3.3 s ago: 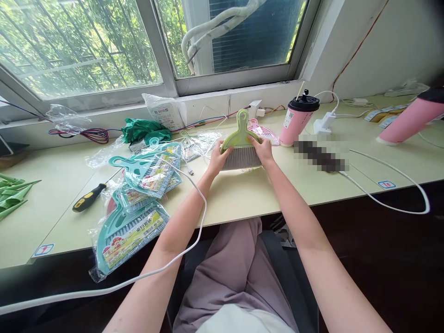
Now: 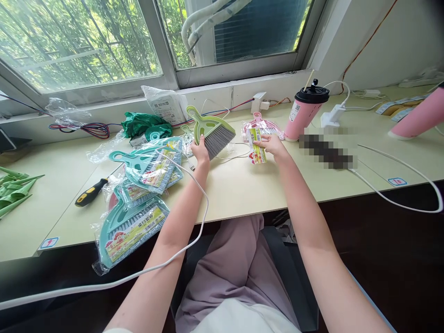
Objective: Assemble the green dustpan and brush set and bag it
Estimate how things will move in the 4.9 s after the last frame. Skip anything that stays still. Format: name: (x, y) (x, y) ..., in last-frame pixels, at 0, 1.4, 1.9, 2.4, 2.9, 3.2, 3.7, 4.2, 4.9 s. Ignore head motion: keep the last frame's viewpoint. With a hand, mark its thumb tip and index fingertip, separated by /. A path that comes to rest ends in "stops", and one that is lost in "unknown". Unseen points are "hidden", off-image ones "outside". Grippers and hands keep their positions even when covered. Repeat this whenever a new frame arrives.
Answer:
green dustpan: (212, 130) (233, 128) (230, 128) (232, 128) (233, 128) (232, 129) (235, 128) (248, 120) (249, 121)
green brush with gray bristles: (214, 134) (233, 131) (230, 131) (233, 131) (233, 131) (232, 131) (235, 129) (248, 121) (249, 123)
colorful printed label card: (257, 146) (239, 141) (237, 140) (239, 140) (240, 140) (239, 141) (242, 138) (253, 130) (254, 130)
clear plastic bag: (198, 139) (198, 139) (198, 139) (198, 139) (198, 139) (198, 139) (198, 139) (205, 138) (207, 137)
left hand: (201, 130)/(202, 134) (232, 139)/(223, 135) (228, 137)/(219, 134) (229, 137)/(220, 134) (228, 137)/(220, 134) (228, 135)/(220, 133) (229, 134)/(223, 131) (220, 149)/(218, 143) (216, 151)/(221, 148)
right hand: (249, 142)/(254, 138) (241, 142)/(252, 151) (240, 142)/(243, 144) (241, 139)/(243, 140) (242, 138)/(242, 139) (239, 139)/(238, 139) (241, 139)/(241, 138) (253, 133)/(256, 131) (254, 133)/(257, 130)

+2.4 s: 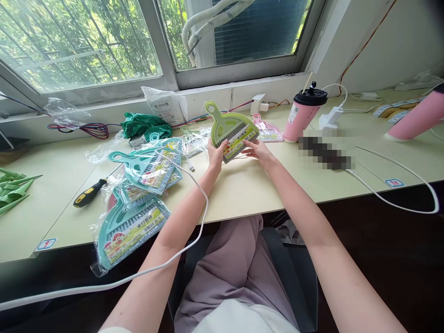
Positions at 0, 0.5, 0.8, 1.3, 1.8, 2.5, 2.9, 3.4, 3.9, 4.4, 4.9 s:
green dustpan: (232, 130) (232, 129) (231, 130) (234, 129) (248, 121) (249, 122) (241, 130) (237, 141) (231, 146) (227, 148) (241, 129)
green brush with gray bristles: (232, 132) (233, 132) (232, 133) (235, 131) (248, 123) (249, 124) (241, 132) (237, 142) (233, 147) (229, 149) (242, 131)
colorful printed label card: (239, 142) (240, 141) (239, 142) (241, 139) (252, 131) (253, 131) (247, 138) (244, 145) (241, 149) (237, 152) (248, 137)
clear plastic bag: (198, 140) (198, 140) (198, 140) (198, 140) (205, 139) (207, 138) (205, 130) (203, 126) (203, 125) (206, 124) (205, 111)
left hand: (228, 138)/(220, 135) (228, 138)/(220, 135) (228, 137)/(220, 134) (229, 135)/(223, 132) (220, 150)/(218, 144) (215, 152)/(220, 149) (208, 144)/(213, 142) (198, 146)/(200, 133) (197, 139)/(199, 131) (204, 138)/(209, 134) (213, 137)/(219, 136)
right hand: (241, 140)/(242, 141) (242, 139)/(242, 140) (238, 140)/(238, 140) (240, 140)/(241, 139) (253, 134)/(255, 132) (254, 134)/(257, 131) (249, 140)/(249, 137) (245, 146)/(247, 142) (244, 149)/(243, 145) (238, 151)/(239, 147) (247, 139)/(248, 137)

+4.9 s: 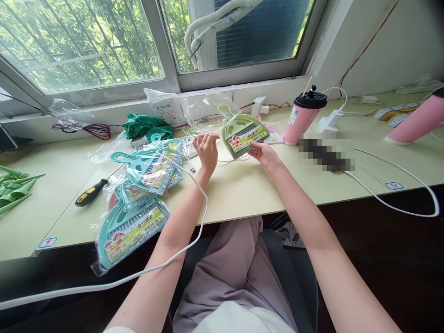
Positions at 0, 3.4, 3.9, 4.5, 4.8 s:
green dustpan: (242, 131) (227, 135) (245, 123) (246, 129) (246, 130)
green brush with gray bristles: (243, 133) (229, 137) (247, 125) (246, 131) (246, 132)
colorful printed label card: (248, 139) (236, 145) (250, 133) (249, 140) (249, 140)
clear plastic bag: (207, 113) (229, 137) (242, 120) (243, 124) (245, 127)
right hand: (247, 141)/(249, 139) (241, 147)/(238, 146) (249, 137)/(251, 134) (264, 131)/(260, 132) (265, 132)/(264, 133)

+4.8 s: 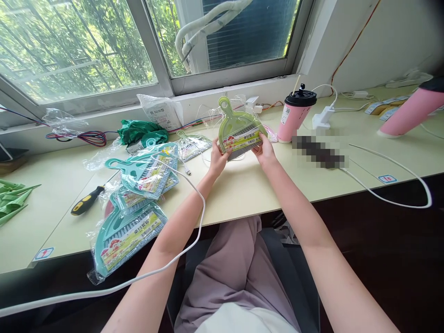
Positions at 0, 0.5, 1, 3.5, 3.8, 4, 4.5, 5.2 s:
green dustpan: (239, 130) (232, 130) (236, 131) (203, 169) (224, 134) (237, 128) (235, 132) (234, 133)
green brush with gray bristles: (239, 132) (233, 132) (236, 133) (208, 169) (225, 136) (238, 129) (236, 133) (234, 135)
colorful printed label card: (242, 141) (236, 138) (239, 141) (219, 172) (232, 144) (242, 139) (240, 140) (239, 142)
clear plastic bag: (237, 128) (231, 129) (232, 130) (205, 170) (225, 136) (237, 129) (235, 133) (234, 136)
right hand: (258, 132)/(257, 133) (245, 137)/(248, 135) (245, 139)/(250, 136) (223, 167)/(219, 160) (234, 143)/(238, 137) (245, 137)/(251, 134) (243, 139)/(249, 136) (243, 142)/(249, 139)

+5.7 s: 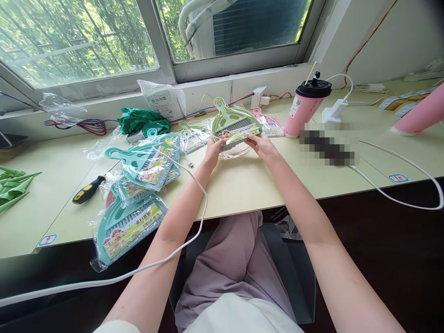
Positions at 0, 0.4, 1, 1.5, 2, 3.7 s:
green dustpan: (234, 124) (223, 124) (225, 131) (234, 128) (236, 130) (233, 122)
green brush with gray bristles: (235, 126) (224, 125) (225, 132) (235, 130) (237, 132) (233, 126)
colorful printed label card: (239, 133) (228, 131) (228, 136) (238, 137) (240, 142) (234, 136)
clear plastic bag: (234, 127) (223, 126) (225, 133) (235, 131) (236, 133) (233, 125)
left hand: (227, 140)/(223, 134) (215, 137)/(208, 134) (214, 143)/(211, 141) (228, 142)/(226, 138) (230, 145)/(229, 136) (229, 137)/(211, 127)
right hand: (243, 134)/(249, 130) (254, 126)/(256, 122) (248, 129)/(249, 130) (258, 126)/(257, 128) (252, 128)/(254, 127) (243, 127)/(246, 128)

